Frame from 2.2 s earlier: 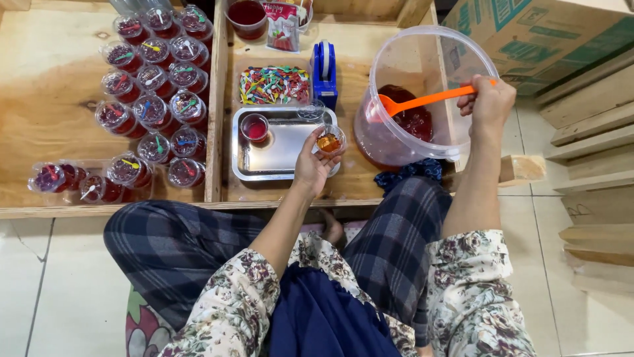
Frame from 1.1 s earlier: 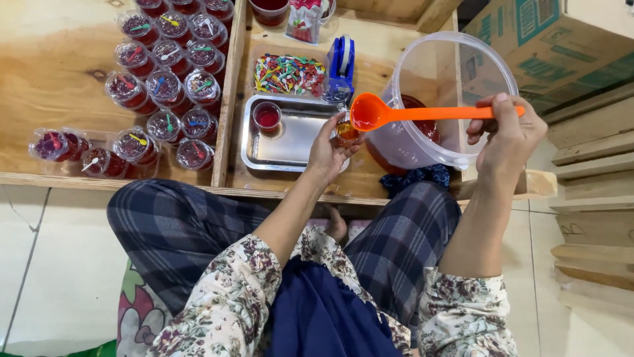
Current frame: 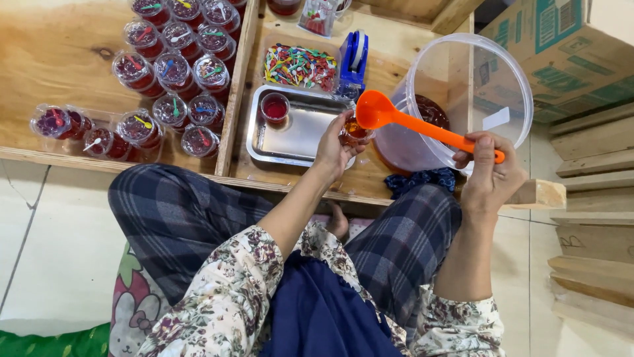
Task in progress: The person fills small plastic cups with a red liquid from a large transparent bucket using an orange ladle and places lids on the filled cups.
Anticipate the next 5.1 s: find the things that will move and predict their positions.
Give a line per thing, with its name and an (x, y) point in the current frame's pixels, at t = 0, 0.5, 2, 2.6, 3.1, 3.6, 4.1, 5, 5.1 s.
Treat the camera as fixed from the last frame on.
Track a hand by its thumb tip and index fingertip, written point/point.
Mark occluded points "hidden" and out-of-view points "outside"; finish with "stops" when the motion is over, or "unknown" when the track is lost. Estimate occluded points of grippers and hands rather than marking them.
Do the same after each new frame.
orange plastic ladle: (410, 123) (390, 127) (432, 101) (423, 118) (426, 99) (419, 110) (439, 108) stops
left hand: (341, 118)/(354, 112) (337, 114)/(348, 112) (332, 115)/(341, 113) (335, 121)/(344, 118) stops
right hand: (488, 137)/(474, 139) (441, 156)/(430, 153) (439, 95)/(438, 93) (427, 109)/(424, 114) (438, 88)/(439, 87) (429, 93)/(429, 103) (451, 93)/(450, 98) (450, 88)/(452, 93) (445, 89)/(449, 94)

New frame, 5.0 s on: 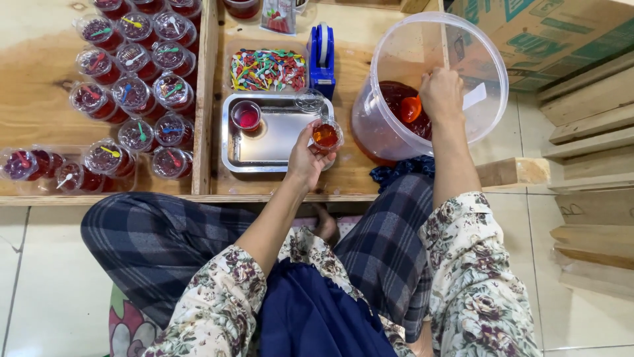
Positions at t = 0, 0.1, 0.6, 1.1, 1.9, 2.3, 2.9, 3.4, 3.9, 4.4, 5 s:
orange plastic ladle: (415, 103) (417, 98) (392, 98) (403, 85) (390, 88) (393, 90) (399, 99) (425, 85) (442, 79) (425, 80) (372, 114)
right hand: (424, 76)/(427, 81) (419, 78)/(425, 82) (401, 80)/(401, 92) (410, 78)/(409, 78) (408, 71)/(409, 75) (420, 70)/(414, 76) (446, 69)/(436, 81) (500, 70)/(479, 80) (540, 60)/(517, 65) (541, 49)/(518, 58) (460, 84)/(439, 93)

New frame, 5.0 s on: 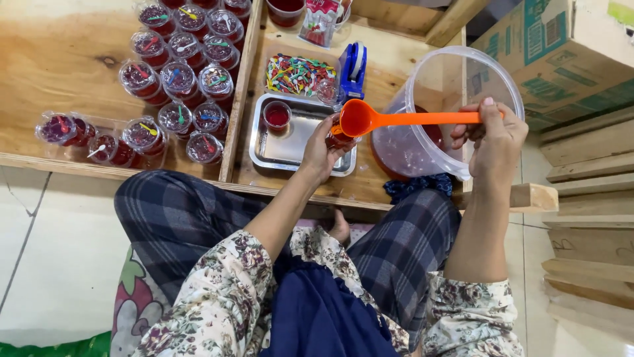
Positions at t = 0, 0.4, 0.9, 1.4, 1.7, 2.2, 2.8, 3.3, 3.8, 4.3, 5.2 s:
orange plastic ladle: (404, 119) (400, 116) (402, 114) (402, 113) (401, 112) (399, 112) (417, 123) (477, 132) (454, 137) (472, 133) (348, 141)
small clear plastic cup of red liquid: (341, 133) (340, 133) (341, 133) (341, 132) (342, 132) (341, 132) (342, 132) (344, 134) (338, 137) (333, 137) (318, 137)
left hand: (329, 120)/(341, 115) (329, 121)/(341, 115) (327, 121)/(340, 115) (328, 121)/(340, 116) (328, 121)/(340, 116) (329, 122)/(340, 116) (328, 122)/(339, 117) (330, 125)/(340, 120) (324, 122)/(332, 120) (318, 123)/(325, 121) (304, 125)/(309, 126)
right hand: (491, 100)/(470, 106) (487, 101)/(466, 109) (489, 101)/(469, 111) (489, 100)/(467, 110) (487, 102)/(467, 111) (482, 105)/(461, 113) (511, 124)/(487, 128) (557, 165)/(536, 160) (472, 189)/(466, 177) (505, 203)/(495, 185) (346, 191)/(343, 170)

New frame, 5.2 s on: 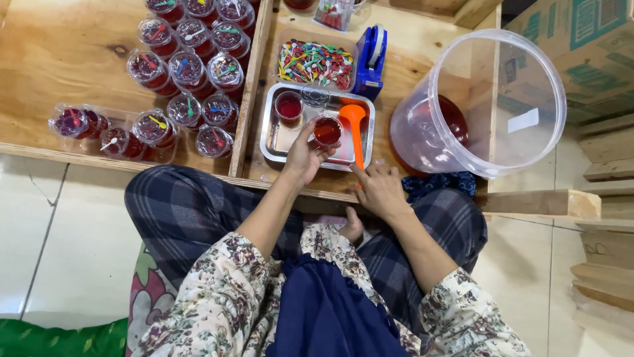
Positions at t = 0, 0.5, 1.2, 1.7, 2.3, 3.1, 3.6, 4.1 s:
small clear plastic cup of red liquid: (327, 132) (336, 136) (345, 145) (341, 138) stops
clear plastic cup lid: (316, 96) (316, 96) (372, 93) (359, 120) (348, 123) stops
left hand: (312, 119)/(318, 119) (324, 121)/(331, 120) (337, 127)/(344, 125) (323, 111)/(338, 120) (335, 130)/(332, 117) (338, 128)/(334, 114) (345, 133)/(336, 115) (346, 134)/(338, 117)
right hand: (357, 187)/(354, 166) (371, 132)/(367, 125) (363, 113)/(359, 106) (360, 133)/(348, 122) (360, 135)/(343, 123) (346, 131)/(346, 118) (345, 132)/(344, 119) (347, 127)/(348, 122)

